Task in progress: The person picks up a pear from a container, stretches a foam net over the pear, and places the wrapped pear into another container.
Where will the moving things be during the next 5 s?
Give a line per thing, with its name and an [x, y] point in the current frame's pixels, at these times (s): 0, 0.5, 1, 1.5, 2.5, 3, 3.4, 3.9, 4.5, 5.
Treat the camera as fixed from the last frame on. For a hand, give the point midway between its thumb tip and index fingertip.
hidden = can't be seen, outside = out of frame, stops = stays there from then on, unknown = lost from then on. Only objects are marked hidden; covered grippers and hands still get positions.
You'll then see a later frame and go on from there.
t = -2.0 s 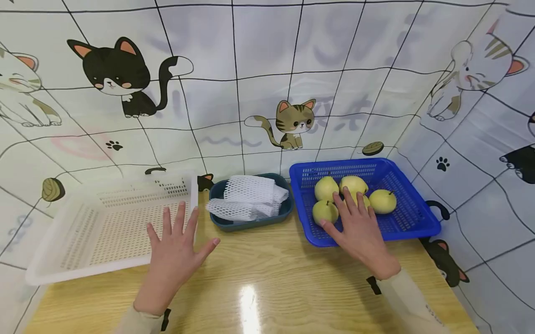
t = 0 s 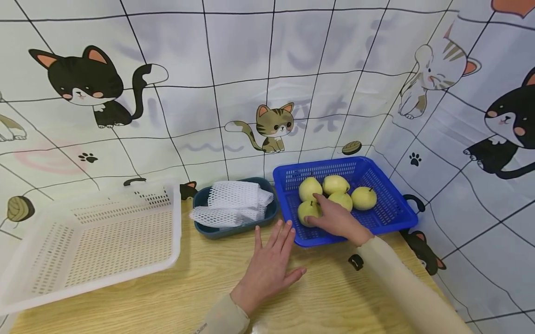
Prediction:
yellow pear: [309, 212] [309, 213] [309, 214] [315, 204] [315, 209] [279, 241] [254, 258] [247, 264] [244, 266] [244, 267]
right hand: [314, 206] [310, 210] [310, 212] [316, 202] [315, 206] [280, 239] [256, 258] [247, 262] [246, 261] [268, 239]

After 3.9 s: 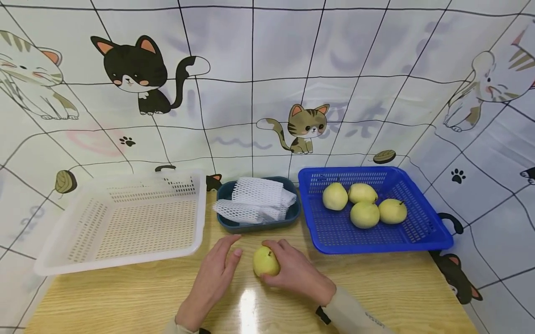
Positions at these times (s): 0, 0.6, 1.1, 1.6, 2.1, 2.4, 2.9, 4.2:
white foam net: [257, 191] [257, 191] [257, 191] [257, 191] [257, 191] [262, 193] [261, 193] [256, 214]
left hand: [243, 243] [244, 239] [245, 228] [262, 203] [268, 199] [266, 200] [265, 195] [246, 217]
right hand: [265, 261] [265, 260] [290, 240] [298, 232] [300, 233] [300, 233] [299, 234] [282, 225]

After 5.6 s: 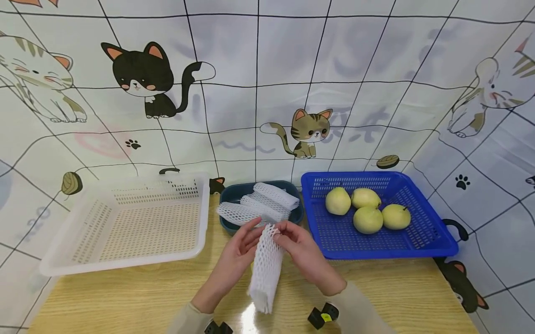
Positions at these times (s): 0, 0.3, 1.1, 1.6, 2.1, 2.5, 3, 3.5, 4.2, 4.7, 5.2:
white foam net: [267, 267] [276, 267] [275, 259] [266, 261] [266, 264] [266, 264] [266, 265] [266, 264] [266, 266] [266, 271] [266, 271]
left hand: [265, 231] [266, 234] [265, 239] [260, 242] [256, 253] [255, 253] [254, 255] [253, 257] stops
right hand: [276, 234] [275, 234] [279, 239] [278, 241] [278, 248] [279, 248] [281, 248] [283, 251] [285, 256] stops

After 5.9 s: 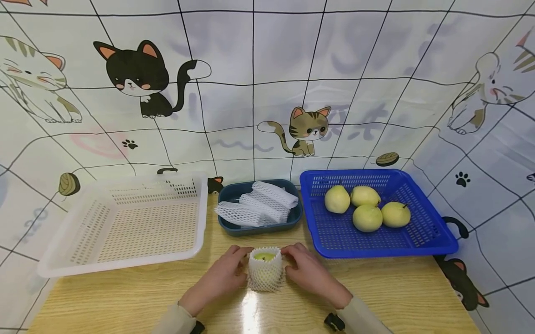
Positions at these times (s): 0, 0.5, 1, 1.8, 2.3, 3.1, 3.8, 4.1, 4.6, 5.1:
yellow pear: [265, 269] [265, 268] [265, 266] [258, 248] [259, 244] [260, 243] [272, 241] [274, 239] stops
white foam net: [265, 270] [265, 269] [265, 266] [258, 248] [259, 245] [260, 243] [272, 241] [274, 240] stops
left hand: [252, 263] [268, 266] [267, 268] [256, 246] [257, 243] [256, 243] [257, 241] [259, 249] [264, 250] [266, 259]
right hand: [286, 262] [273, 268] [272, 270] [277, 259] [281, 253] [281, 265] [282, 234] stops

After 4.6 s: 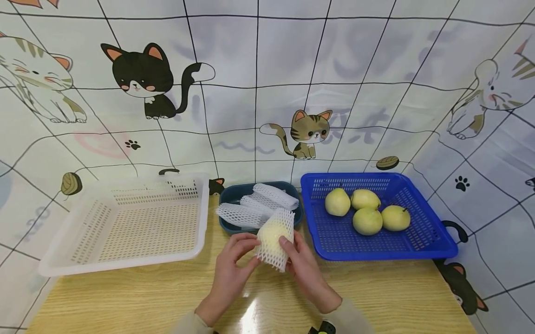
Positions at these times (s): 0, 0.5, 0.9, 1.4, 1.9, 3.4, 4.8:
yellow pear: [276, 238] [276, 238] [275, 239] [265, 244] [248, 245] [170, 195] [183, 214]
white foam net: [276, 239] [276, 239] [275, 239] [265, 245] [248, 245] [170, 196] [183, 214]
left hand: [265, 251] [267, 260] [263, 256] [251, 232] [250, 236] [173, 193] [187, 205]
right hand: [286, 232] [284, 233] [283, 234] [280, 235] [282, 231] [195, 269] [195, 269]

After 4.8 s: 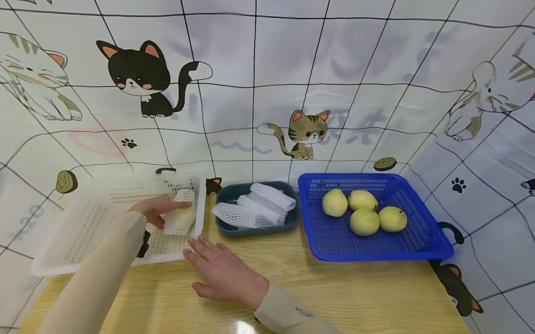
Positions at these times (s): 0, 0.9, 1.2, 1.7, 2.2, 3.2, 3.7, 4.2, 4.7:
left hand: [184, 205] [186, 179] [205, 190] [259, 229] [303, 266] [328, 276] stops
right hand: [191, 269] [229, 261] [257, 256] [309, 240] [347, 232] [384, 205] [371, 216] [363, 220] [361, 223]

